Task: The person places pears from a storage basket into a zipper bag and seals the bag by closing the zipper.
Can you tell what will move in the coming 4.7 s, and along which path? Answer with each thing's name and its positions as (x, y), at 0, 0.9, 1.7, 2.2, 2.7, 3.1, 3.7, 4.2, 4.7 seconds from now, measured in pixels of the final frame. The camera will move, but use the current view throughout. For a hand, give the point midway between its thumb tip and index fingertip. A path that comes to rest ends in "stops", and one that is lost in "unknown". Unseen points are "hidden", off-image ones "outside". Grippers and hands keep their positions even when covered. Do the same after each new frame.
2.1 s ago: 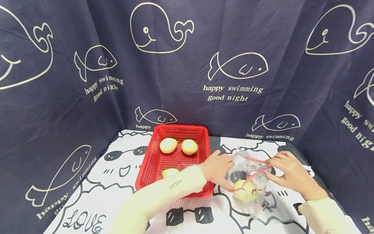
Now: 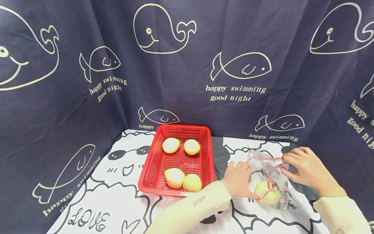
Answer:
left hand: (258, 186) (260, 187) (254, 177) (241, 160) (228, 148) (218, 143) (203, 140) (191, 139) (184, 139)

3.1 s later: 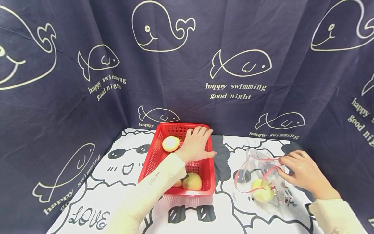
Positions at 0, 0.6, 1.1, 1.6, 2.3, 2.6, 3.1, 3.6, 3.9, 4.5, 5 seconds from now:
yellow pear: (171, 144) (171, 144) (171, 144) (171, 144) (174, 143) (173, 143) (175, 146) (176, 147) (176, 146) (178, 143) (183, 139)
left hand: (218, 142) (203, 139) (191, 138) (183, 138) (179, 142) (178, 144) (179, 147) (181, 148) (181, 148) (183, 144) (187, 140)

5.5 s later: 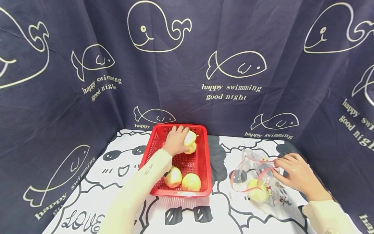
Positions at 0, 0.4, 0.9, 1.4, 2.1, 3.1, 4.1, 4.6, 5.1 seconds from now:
yellow pear: (189, 138) (198, 141) (214, 150) (225, 160) (235, 170) (244, 176) (249, 174) (249, 176) (249, 177)
left hand: (192, 140) (202, 141) (217, 151) (228, 161) (238, 173) (249, 179) (252, 175) (252, 178) (249, 176)

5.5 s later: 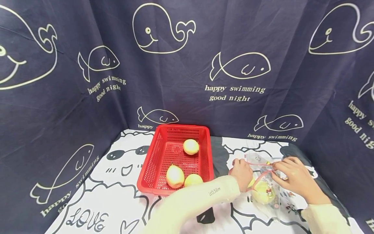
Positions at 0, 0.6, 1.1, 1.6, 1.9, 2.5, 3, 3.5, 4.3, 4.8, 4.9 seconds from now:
left hand: (251, 178) (254, 179) (254, 177) (253, 179) (253, 181) (252, 181) (250, 182) (251, 181) (245, 167) (235, 157) (232, 155)

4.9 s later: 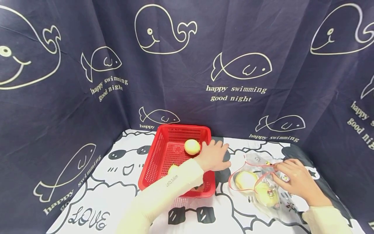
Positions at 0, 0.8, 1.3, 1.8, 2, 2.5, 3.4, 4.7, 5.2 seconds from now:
left hand: (233, 155) (212, 145) (203, 145) (198, 145) (197, 145) (196, 144) (197, 147) (197, 153) (197, 152)

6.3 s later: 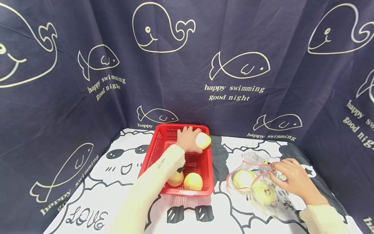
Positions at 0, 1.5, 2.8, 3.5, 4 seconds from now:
yellow pear: (203, 140) (234, 166) (250, 176) (256, 179) (258, 178)
left hand: (205, 142) (237, 168) (251, 178) (256, 180) (256, 179)

